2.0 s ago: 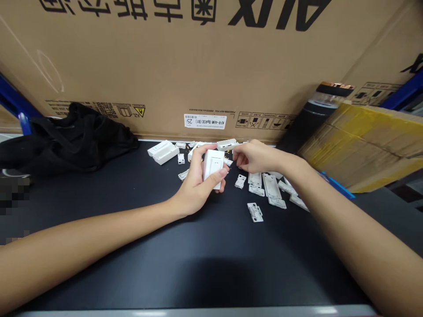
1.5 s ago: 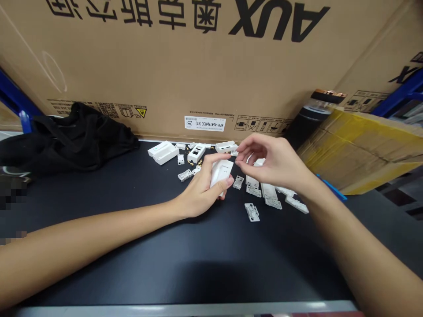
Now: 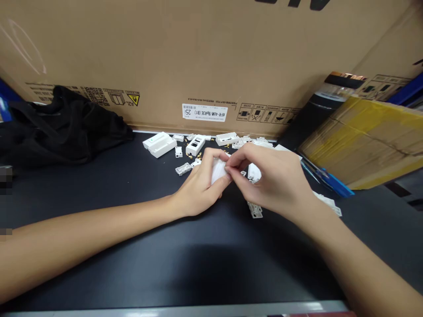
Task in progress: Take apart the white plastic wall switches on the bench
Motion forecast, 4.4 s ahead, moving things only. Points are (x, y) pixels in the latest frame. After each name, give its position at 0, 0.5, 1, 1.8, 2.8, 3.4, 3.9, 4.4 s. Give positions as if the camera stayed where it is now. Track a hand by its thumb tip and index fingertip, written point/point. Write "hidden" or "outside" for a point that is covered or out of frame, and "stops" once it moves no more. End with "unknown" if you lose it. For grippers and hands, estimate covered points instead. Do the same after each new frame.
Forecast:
assembled white wall switch: (219, 172) (224, 174) (230, 176) (234, 189) (153, 102) (147, 135) (150, 135) (156, 134)
white slotted switch housing: (163, 147) (163, 147) (163, 147) (163, 147) (163, 147) (163, 147) (167, 149) (182, 162)
white hollow switch housing: (155, 140) (155, 140) (155, 140) (155, 140) (155, 140) (155, 140) (167, 138) (183, 151)
left hand: (231, 175)/(225, 163) (233, 178)/(225, 163) (239, 188)/(230, 160) (232, 190)/(236, 178) (167, 100)/(160, 98) (157, 126)/(154, 130) (166, 144)/(164, 137) (182, 157)/(177, 156)
right hand: (237, 165)/(233, 171) (235, 169)/(236, 172) (232, 178)/(237, 164) (232, 183)/(230, 178) (241, 160)/(244, 168) (241, 168)/(244, 176) (241, 171)/(244, 178) (242, 172)/(246, 178)

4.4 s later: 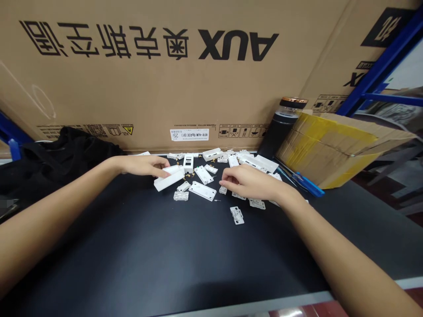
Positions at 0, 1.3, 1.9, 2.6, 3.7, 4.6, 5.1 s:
white slotted switch housing: (169, 180) (165, 189) stops
white hollow switch housing: (169, 171) (222, 245) (167, 144) (164, 165) stops
small white switch base plate: (239, 195) (239, 195) (239, 194) (212, 210) (199, 229) (200, 223) (200, 222)
brass terminal piece: hidden hidden hidden hidden hidden (210, 214) (202, 218)
left hand: (170, 176)/(168, 175) (221, 268)/(211, 252) (171, 152)/(165, 136) (174, 156)/(168, 156) (201, 178)/(206, 181) (199, 228)/(200, 221) (200, 227)/(197, 221)
right hand: (222, 184)/(227, 188) (236, 207)/(242, 199) (236, 183)/(242, 183) (211, 221)/(212, 205) (212, 189)/(215, 189) (213, 211)/(210, 217) (207, 217)/(203, 225)

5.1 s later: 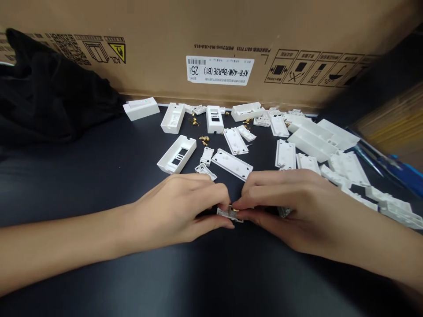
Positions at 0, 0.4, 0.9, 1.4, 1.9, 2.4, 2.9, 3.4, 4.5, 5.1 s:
small white switch base plate: (229, 214) (233, 216) (236, 216) (238, 215) (234, 211) (234, 211) (234, 211) (234, 211) (237, 209) (240, 220)
brass terminal piece: hidden hidden hidden hidden hidden hidden (220, 129) hidden (259, 190) (259, 191)
left hand: (230, 223)/(224, 212) (233, 224)/(232, 216) (232, 221)/(231, 215) (231, 222)/(231, 215) (220, 156)/(218, 156) (211, 138)/(212, 140) (222, 129)/(215, 129) (267, 204)/(234, 174) (231, 224)/(231, 219) (230, 219)/(234, 215)
right hand: (245, 212)/(237, 223) (250, 210)/(242, 222) (250, 210)/(255, 223) (258, 217)/(272, 237) (261, 209)/(275, 223) (275, 191)/(280, 204) (279, 184)/(282, 196) (286, 220)/(263, 219) (268, 187)/(267, 194) (267, 192)/(264, 197)

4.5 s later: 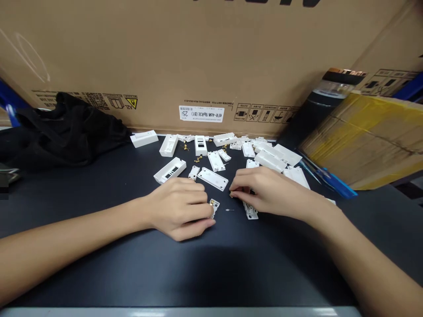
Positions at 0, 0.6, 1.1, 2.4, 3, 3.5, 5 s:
small white switch base plate: (213, 208) (216, 216) (221, 217) (222, 216) (221, 220) stops
brass terminal piece: (212, 204) (209, 213) hidden hidden (216, 224) stops
brass terminal piece: (231, 195) (232, 196) (226, 209) (225, 215) stops
brass contact clip: (198, 159) (198, 159) (198, 159) (198, 159) (198, 159) (199, 158) (217, 193)
left hand: (209, 217)/(209, 215) (209, 216)/(212, 213) (214, 222)/(212, 219) (214, 222)/(211, 219) (214, 240)/(214, 216) (201, 154)/(199, 154) (215, 193)/(205, 192)
right hand: (236, 192)/(237, 198) (236, 196)/(235, 201) (234, 208)/(231, 214) (236, 211)/(236, 219) (233, 189)/(227, 191) (229, 190)/(230, 193) (230, 186)/(231, 188)

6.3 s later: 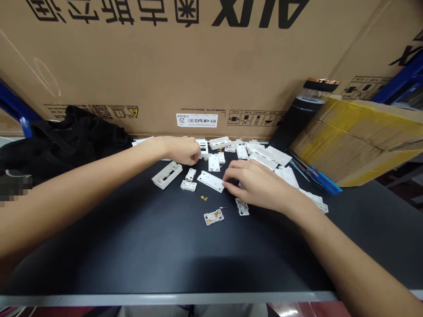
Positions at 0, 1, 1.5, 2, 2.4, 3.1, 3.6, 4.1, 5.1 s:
small white switch base plate: (213, 217) (213, 217) (213, 217) (213, 217) (215, 217) (209, 225) stops
brass terminal piece: (209, 220) (209, 220) (209, 220) (209, 220) (211, 220) (204, 228) stops
brass terminal piece: (218, 214) (218, 214) (218, 214) (218, 214) (218, 215) (213, 221) stops
tiny brass rocker contact: hidden (219, 169) (222, 181) (221, 180) (232, 187) (226, 192) (209, 190) stops
left hand: (192, 162)/(193, 166) (225, 173)/(212, 166) (222, 182)/(214, 177) (223, 183)/(215, 179) (204, 206)/(228, 209) (210, 236)/(202, 216) (206, 196)/(209, 194) (202, 195)/(204, 193) (203, 194)/(204, 194)
right hand: (227, 182)/(228, 187) (224, 175)/(224, 177) (224, 184)/(221, 186) (224, 184)/(223, 186) (238, 188)/(236, 190) (231, 190)/(230, 195) (214, 192)/(212, 196) stops

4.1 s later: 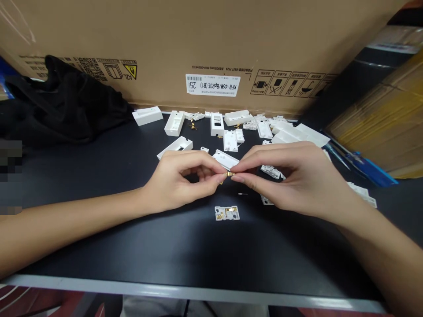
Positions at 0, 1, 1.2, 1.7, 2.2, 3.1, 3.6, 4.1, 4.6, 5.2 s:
tiny brass rocker contact: (229, 174) (229, 174) (230, 187) (227, 209) (227, 210) (226, 208) (226, 208) (226, 205) stops
left hand: (223, 179)/(226, 177) (223, 177)/(224, 177) (220, 198)/(223, 179) (220, 224)/(222, 216) (219, 222)/(220, 216) (217, 215)/(215, 214) (219, 217)/(217, 214) (220, 212)/(218, 212) (220, 212)/(223, 210) (219, 214)/(222, 209)
right hand: (238, 177)/(234, 181) (239, 175)/(234, 182) (239, 186)/(237, 195) (238, 207)/(238, 219) (239, 210)/(243, 222) (243, 211)/(238, 222) (249, 215)/(244, 226) (250, 212)/(247, 222) (250, 210)/(239, 220) (253, 208)/(244, 221)

